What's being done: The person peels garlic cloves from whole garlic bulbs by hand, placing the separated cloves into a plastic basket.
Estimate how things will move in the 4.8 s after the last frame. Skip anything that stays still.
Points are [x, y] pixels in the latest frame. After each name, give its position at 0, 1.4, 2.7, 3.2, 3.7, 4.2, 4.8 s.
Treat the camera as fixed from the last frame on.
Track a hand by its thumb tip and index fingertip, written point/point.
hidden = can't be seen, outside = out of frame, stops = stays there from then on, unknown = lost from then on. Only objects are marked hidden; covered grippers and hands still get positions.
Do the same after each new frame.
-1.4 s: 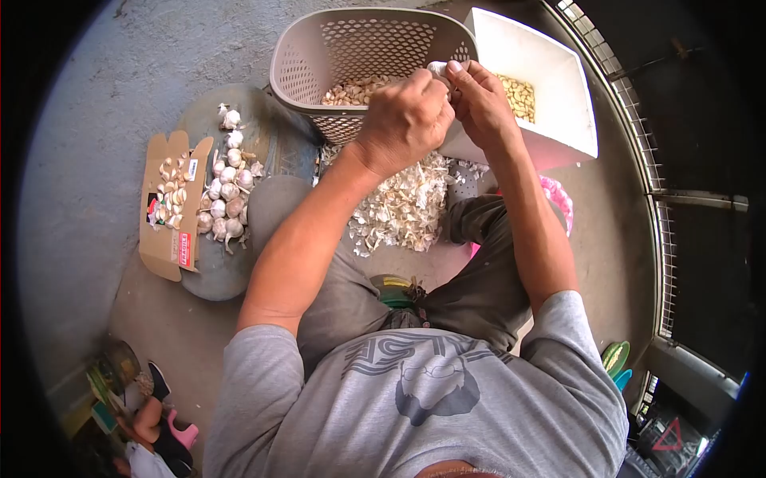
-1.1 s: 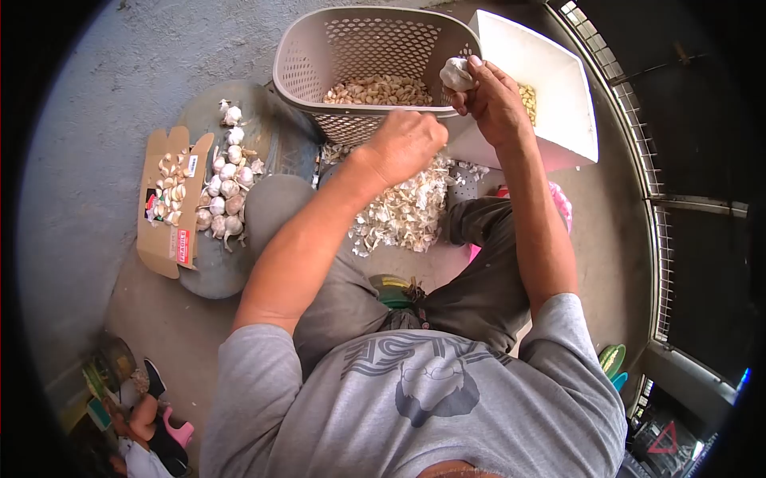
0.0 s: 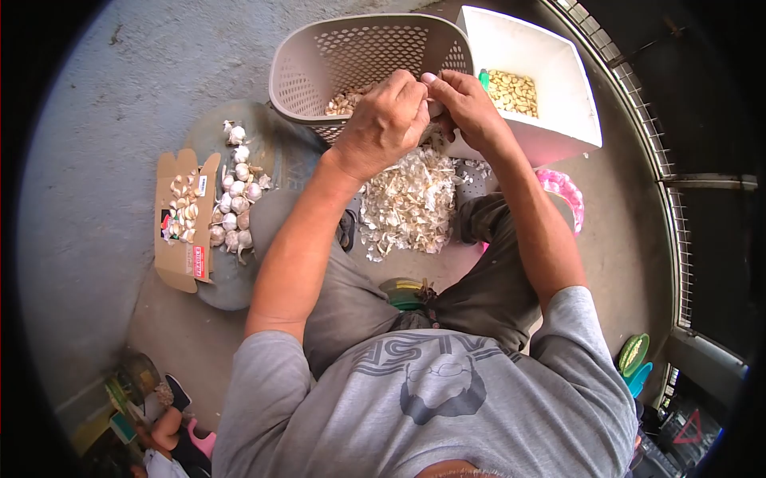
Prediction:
white garlic bulb: [430, 84] [427, 89] [448, 79] [434, 85] [445, 75] [435, 90] [447, 77]
left hand: [420, 101]/[422, 96] [420, 96]/[418, 94] [431, 92]/[429, 83] [424, 88]/[421, 81] [407, 74]/[400, 64] [424, 84]/[422, 83] [407, 87]/[409, 86]
right hand: [425, 76]/[429, 99] [440, 63]/[415, 93] [472, 49]/[439, 71] [450, 66]/[418, 73] [468, 59]/[437, 55] [444, 71]/[422, 76] [463, 66]/[439, 62]

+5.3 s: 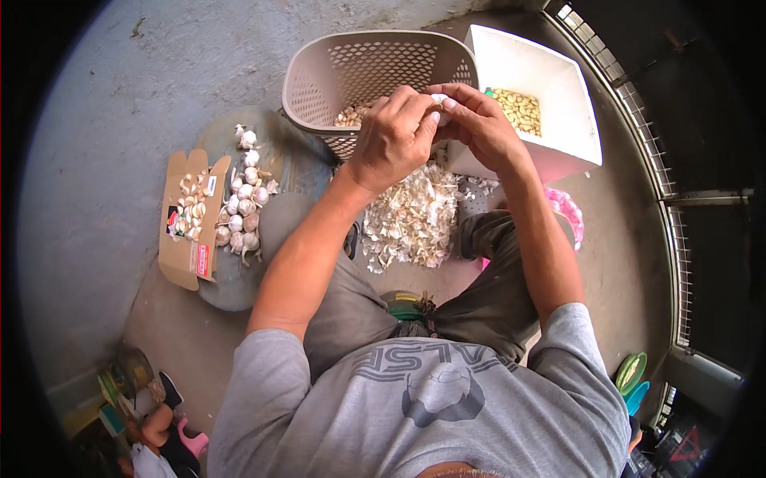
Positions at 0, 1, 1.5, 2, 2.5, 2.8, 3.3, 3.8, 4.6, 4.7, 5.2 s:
white garlic bulb: [439, 108] [418, 114] [421, 113] [419, 114] [381, 94] [397, 100] [427, 113] [419, 121] [412, 103] stops
left hand: [433, 111]/[434, 103] [411, 96]/[416, 101] [415, 88]/[426, 101] [416, 88]/[422, 101] [365, 71]/[384, 77] [381, 72]/[409, 79] [433, 98]/[441, 99] [412, 91]/[427, 96] [398, 81]/[415, 91] [400, 80]/[414, 99] [397, 75]/[410, 99]
right hand: [447, 99]/[430, 93] [430, 99]/[425, 96] [429, 98]/[427, 98] [419, 104]/[424, 102] [411, 147]/[410, 142] [435, 111]/[430, 103] [441, 91]/[441, 103] [431, 116]/[442, 130] [410, 98]/[420, 96] [408, 98]/[419, 95] [396, 103]/[420, 102]

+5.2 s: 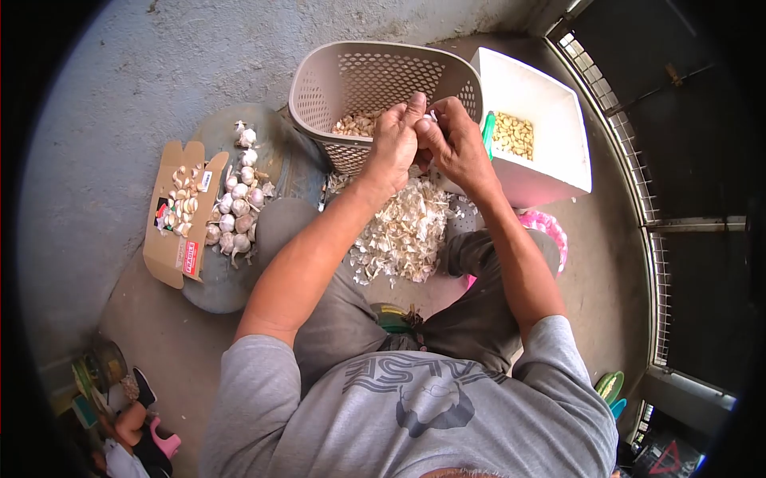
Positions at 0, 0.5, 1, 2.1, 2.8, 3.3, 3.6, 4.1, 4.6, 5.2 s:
white garlic bulb: [426, 122] [409, 129] [407, 134] [412, 134] [420, 133] [437, 124] [460, 119] [433, 125] [410, 130] [420, 130]
left hand: [419, 92]/[427, 118] [402, 93]/[414, 118] [398, 94]/[408, 123] [409, 99]/[415, 114] [427, 96]/[416, 127] [418, 92]/[416, 115] [452, 156]/[445, 154] [431, 110]/[431, 123] [403, 101]/[418, 114] [405, 100]/[422, 117]
right hand: [415, 120]/[436, 121] [416, 124]/[418, 119] [421, 143]/[426, 133] [416, 125]/[426, 123] [426, 122]/[412, 127] [457, 105]/[429, 113] [477, 102]/[458, 116] [440, 111]/[433, 116] [412, 128]/[419, 114] [426, 113]/[425, 122]

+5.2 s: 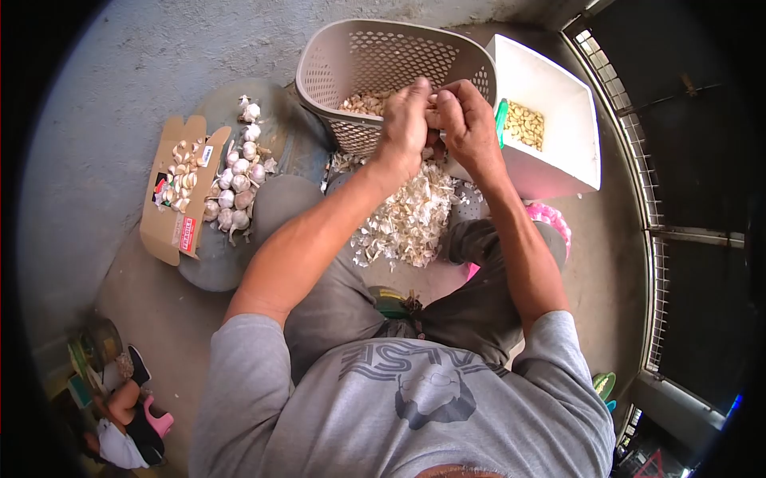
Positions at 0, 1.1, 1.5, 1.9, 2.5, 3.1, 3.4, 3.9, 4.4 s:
white garlic bulb: [433, 110] [436, 106] [435, 113] [451, 115] [443, 111] [455, 104] [451, 97] [449, 113] [431, 109]
left hand: [419, 79]/[436, 97] [422, 78]/[435, 99] [432, 87]/[436, 105] [443, 93]/[436, 110] [441, 94]/[444, 105] [452, 89]/[456, 95] [447, 89]/[455, 98] [461, 109]/[451, 104] [426, 77]/[439, 102]
right hand: [441, 93]/[439, 102] [444, 97]/[448, 90] [440, 111]/[444, 97] [466, 103]/[454, 97] [451, 99]/[444, 104] [461, 99]/[457, 94] [462, 93]/[454, 89] [461, 98]/[454, 102] [432, 102]/[438, 101]

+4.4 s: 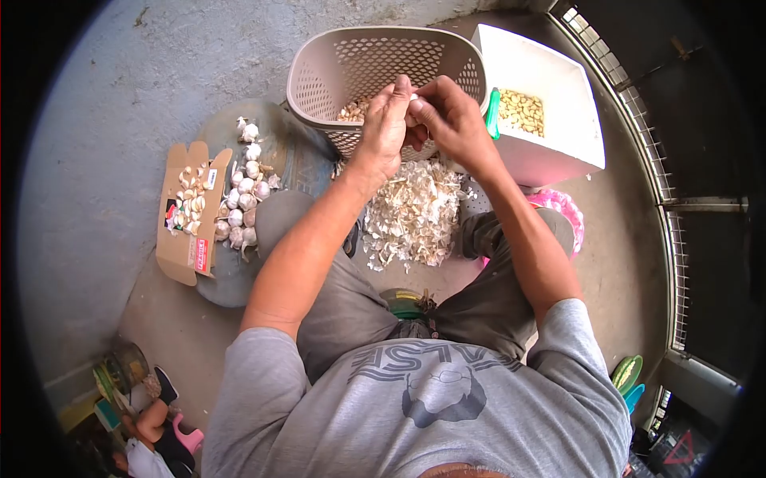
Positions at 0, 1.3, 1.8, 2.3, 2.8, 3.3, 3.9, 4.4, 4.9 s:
white garlic bulb: [413, 109] [391, 114] [393, 97] [391, 113] [395, 104] [385, 96] [385, 97] [383, 92] [389, 94]
left hand: [403, 78]/[420, 100] [383, 84]/[394, 103] [377, 68]/[396, 92] [399, 81]/[403, 105] [388, 78]/[387, 103] [367, 62]/[389, 89] [371, 68]/[379, 93] [356, 65]/[384, 87] [364, 65]/[396, 87]
right hand: [412, 101]/[420, 99] [388, 114]/[404, 106] [410, 93]/[417, 89] [387, 131]/[394, 124] [389, 109]/[399, 114] [429, 63]/[436, 58] [384, 120]/[390, 110] [422, 69]/[425, 64] [394, 113]/[392, 100]

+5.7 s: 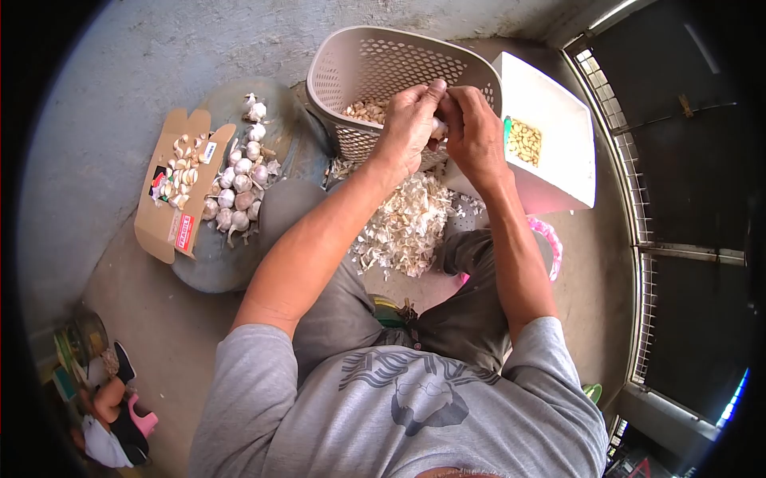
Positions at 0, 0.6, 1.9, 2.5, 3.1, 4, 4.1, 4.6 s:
white garlic bulb: [438, 127] [437, 120] [431, 123] [438, 129] [431, 132] [442, 103] [440, 99] [451, 106]
left hand: [439, 83]/[443, 104] [436, 82]/[444, 98] [439, 83]/[446, 101] [448, 85]/[459, 108] [444, 97]/[449, 108] [432, 74]/[446, 98] stops
right hand: [446, 100]/[451, 95] [462, 83]/[450, 96] [447, 105]/[452, 114] [446, 115]/[449, 99] [457, 110]/[452, 110] [436, 110]/[438, 91] [442, 98]/[439, 88] [449, 98]/[444, 94]

